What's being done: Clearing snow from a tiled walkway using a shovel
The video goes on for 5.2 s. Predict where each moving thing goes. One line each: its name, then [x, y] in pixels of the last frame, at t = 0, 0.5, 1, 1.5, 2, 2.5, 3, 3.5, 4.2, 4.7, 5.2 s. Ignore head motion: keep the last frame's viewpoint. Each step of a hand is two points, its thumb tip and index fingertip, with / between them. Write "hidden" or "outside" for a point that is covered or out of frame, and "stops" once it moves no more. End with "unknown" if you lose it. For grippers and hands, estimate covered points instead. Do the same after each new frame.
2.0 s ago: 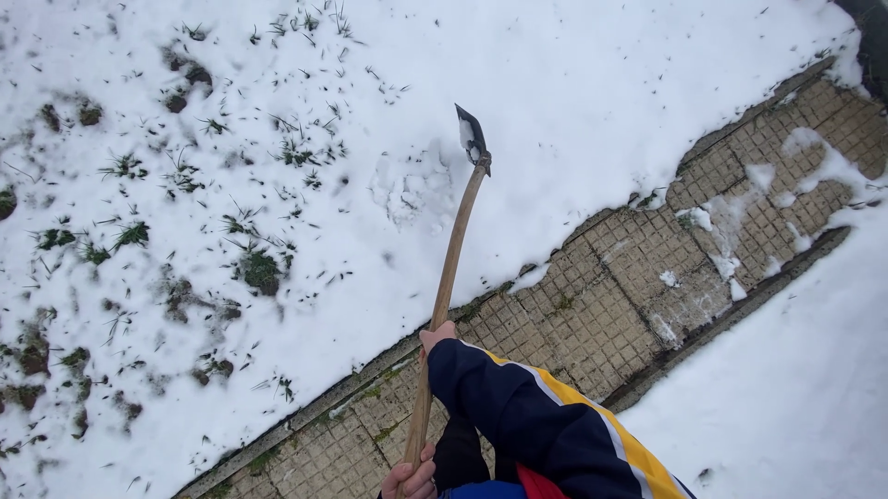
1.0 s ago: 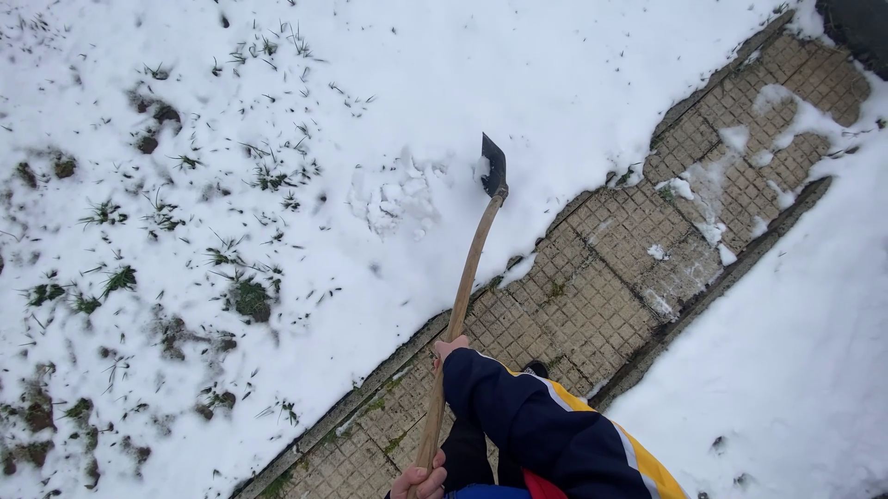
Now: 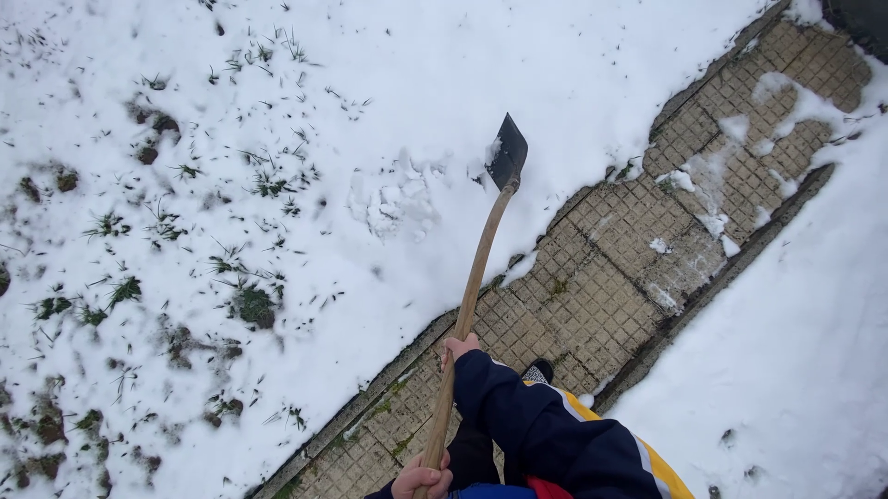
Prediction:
wooden-handled metal shovel: [473, 287] [539, 312] [612, 344] [638, 334] [653, 317] [665, 295] [663, 278] [685, 257] [729, 238] [775, 234] [792, 227]
left hand: [439, 472]/[443, 466] [479, 460]/[477, 447] [537, 459]/[528, 441] [571, 456]/[563, 439] [597, 419]/[589, 402] [597, 393]/[590, 379] [585, 369]/[574, 355] [620, 329]/[610, 318] [682, 317]/[669, 307] [754, 330]/[741, 321] [778, 320]/[766, 312]
right hand: [446, 341]/[455, 341] [503, 337]/[511, 346] [559, 363]/[566, 373] [577, 359]/[584, 370] [597, 333]/[603, 343] [608, 317]/[619, 327] [609, 299]/[618, 307] [625, 273]/[631, 282] [669, 257]/[676, 264] [713, 262]/[726, 269] [733, 252]/[744, 260]

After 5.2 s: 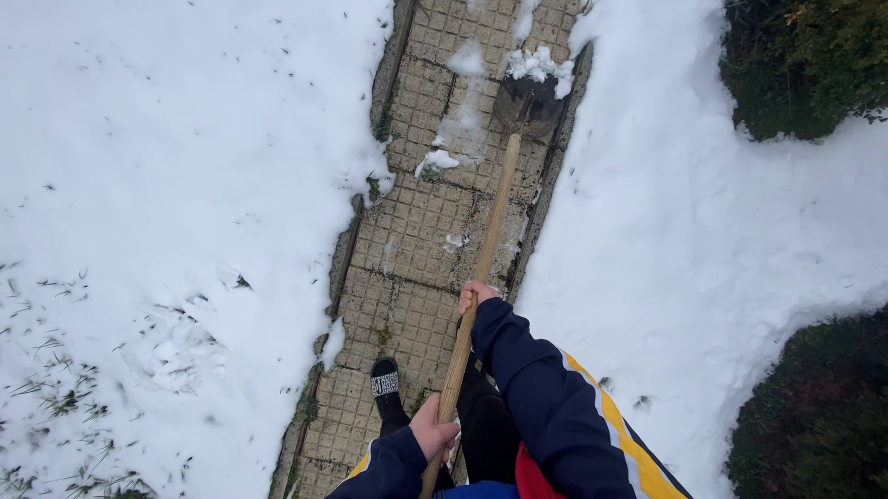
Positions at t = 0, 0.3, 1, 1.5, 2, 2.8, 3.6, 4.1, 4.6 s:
wooden-handled metal shovel: [488, 247] [499, 221] [499, 208] [444, 216] [309, 289] [236, 339] [323, 347] [354, 369] [362, 359]
left hand: [458, 427]/[453, 411] [473, 397]/[463, 386] [456, 418]/[447, 405] [411, 410]/[403, 404] outside/[343, 481] outside outside outside outside
right hand: [463, 285]/[473, 293] [477, 249]/[486, 258] [477, 247]/[484, 253] [421, 288]/[426, 290] [322, 359]/[330, 355] [274, 390]/[284, 385] [329, 387]/[337, 393] [346, 406]/[355, 410] [345, 402]/[351, 411]

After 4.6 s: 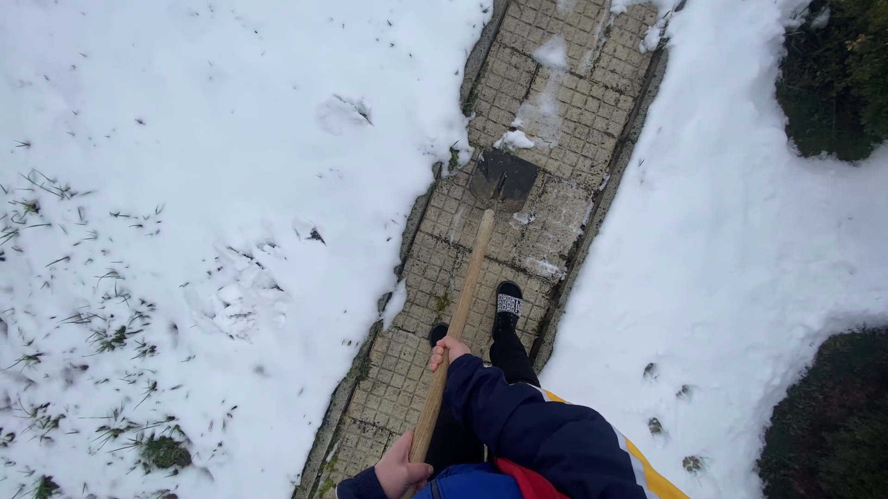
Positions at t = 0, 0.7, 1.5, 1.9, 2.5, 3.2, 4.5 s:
wooden-handled metal shovel: [466, 295] [480, 274] [492, 256] [512, 224] [525, 211] [532, 198] [509, 162]
left hand: [433, 467]/[427, 448] [452, 428]/[445, 408] [468, 412]/[461, 393] [493, 369]/[484, 355] [512, 370]/[499, 355] [523, 348]/[511, 335] [471, 307]/[460, 295]
right hand: [436, 341]/[444, 349] [451, 311]/[459, 315] [463, 302]/[472, 307] [484, 270]/[493, 275] [496, 269]/[507, 274] [501, 252]/[512, 256] [474, 221]/[483, 224]

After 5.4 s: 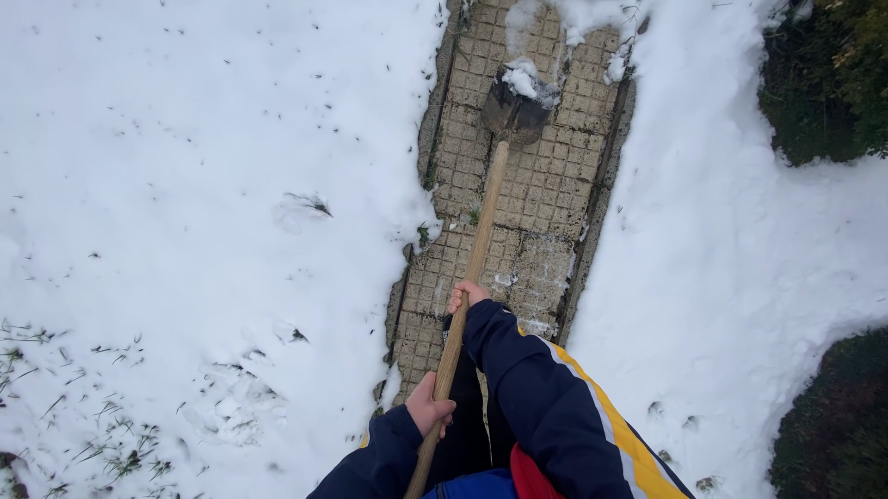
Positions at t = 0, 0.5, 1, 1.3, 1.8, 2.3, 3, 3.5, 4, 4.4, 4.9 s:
wooden-handled metal shovel: [480, 244] [506, 183] [554, 123] [566, 109] [552, 108] [460, 173] [387, 250] [418, 204] [496, 216] [503, 200] [503, 203]
left hand: [455, 403]/[446, 390] [482, 336]/[470, 322] [533, 263]/[523, 255] [547, 256]/[535, 249] [517, 310]/[507, 297] [490, 389]/[471, 383] [467, 435]/[462, 432] [475, 422]/[459, 389] [498, 400]/[488, 383] [501, 383]/[486, 369] [501, 394]/[485, 377]
right hand: [454, 282]/[462, 292] [477, 229]/[485, 237] [521, 171]/[525, 174] [534, 158]/[539, 157] [518, 188]/[526, 189] [455, 264]/[465, 259] [408, 319]/[417, 310] [425, 293]/[435, 287] [482, 277]/[488, 276] [485, 264]/[492, 264] [485, 272]/[491, 271]

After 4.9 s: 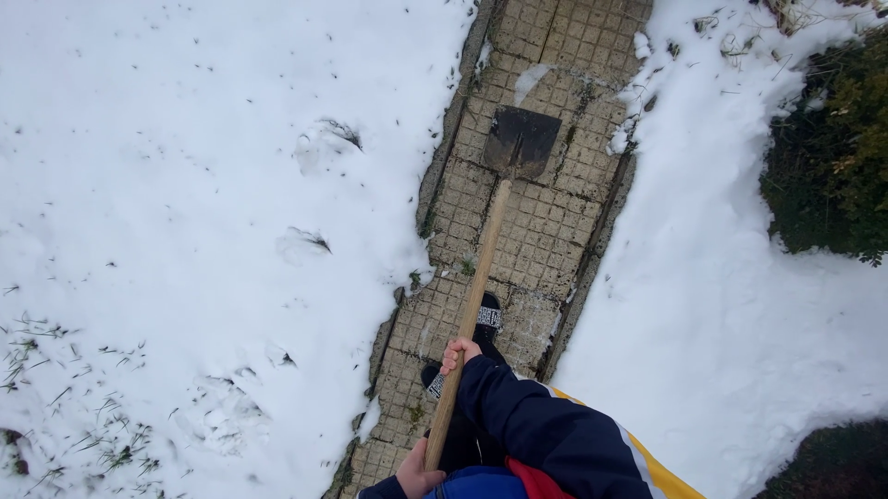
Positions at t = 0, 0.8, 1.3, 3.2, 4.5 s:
wooden-handled metal shovel: [477, 284] [483, 279] [488, 264] [507, 282] [546, 276]
left hand: [448, 472]/[437, 450] [452, 469]/[436, 448] [459, 451]/[445, 432] [433, 460]/[420, 433] [496, 454]/[489, 427]
right hand: [451, 349]/[457, 349] [457, 345]/[460, 345] [462, 330]/[468, 330] [463, 339]/[467, 344] [506, 334]/[511, 341]

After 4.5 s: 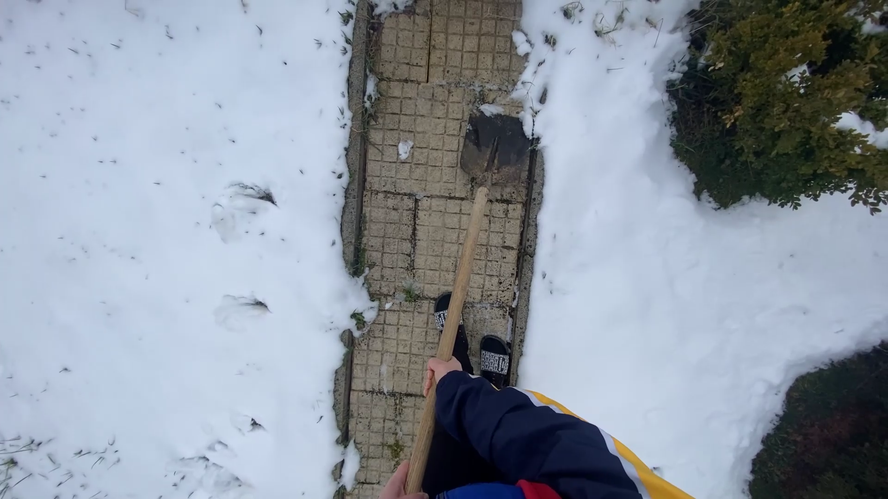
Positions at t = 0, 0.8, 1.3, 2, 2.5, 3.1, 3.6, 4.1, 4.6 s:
wooden-handled metal shovel: [458, 291] [453, 218] [463, 176] [476, 166] [481, 161] [486, 157] [480, 120] [494, 108] [483, 137]
left hand: [431, 487]/[427, 458] [422, 375]/[420, 357] [436, 329]/[431, 317] [458, 349]/[452, 333] [478, 352]/[470, 336] [484, 337]/[476, 323] [472, 269]/[464, 255] [488, 316]/[473, 305] [476, 359]/[466, 350]
right hand: [429, 359]/[432, 365] [428, 268]/[431, 274] [437, 232]/[439, 239] [448, 239]/[454, 243] [460, 238]/[466, 241] [464, 234]/[472, 235] [457, 191]/[464, 192] [475, 169]/[482, 174] [472, 209]/[480, 206]

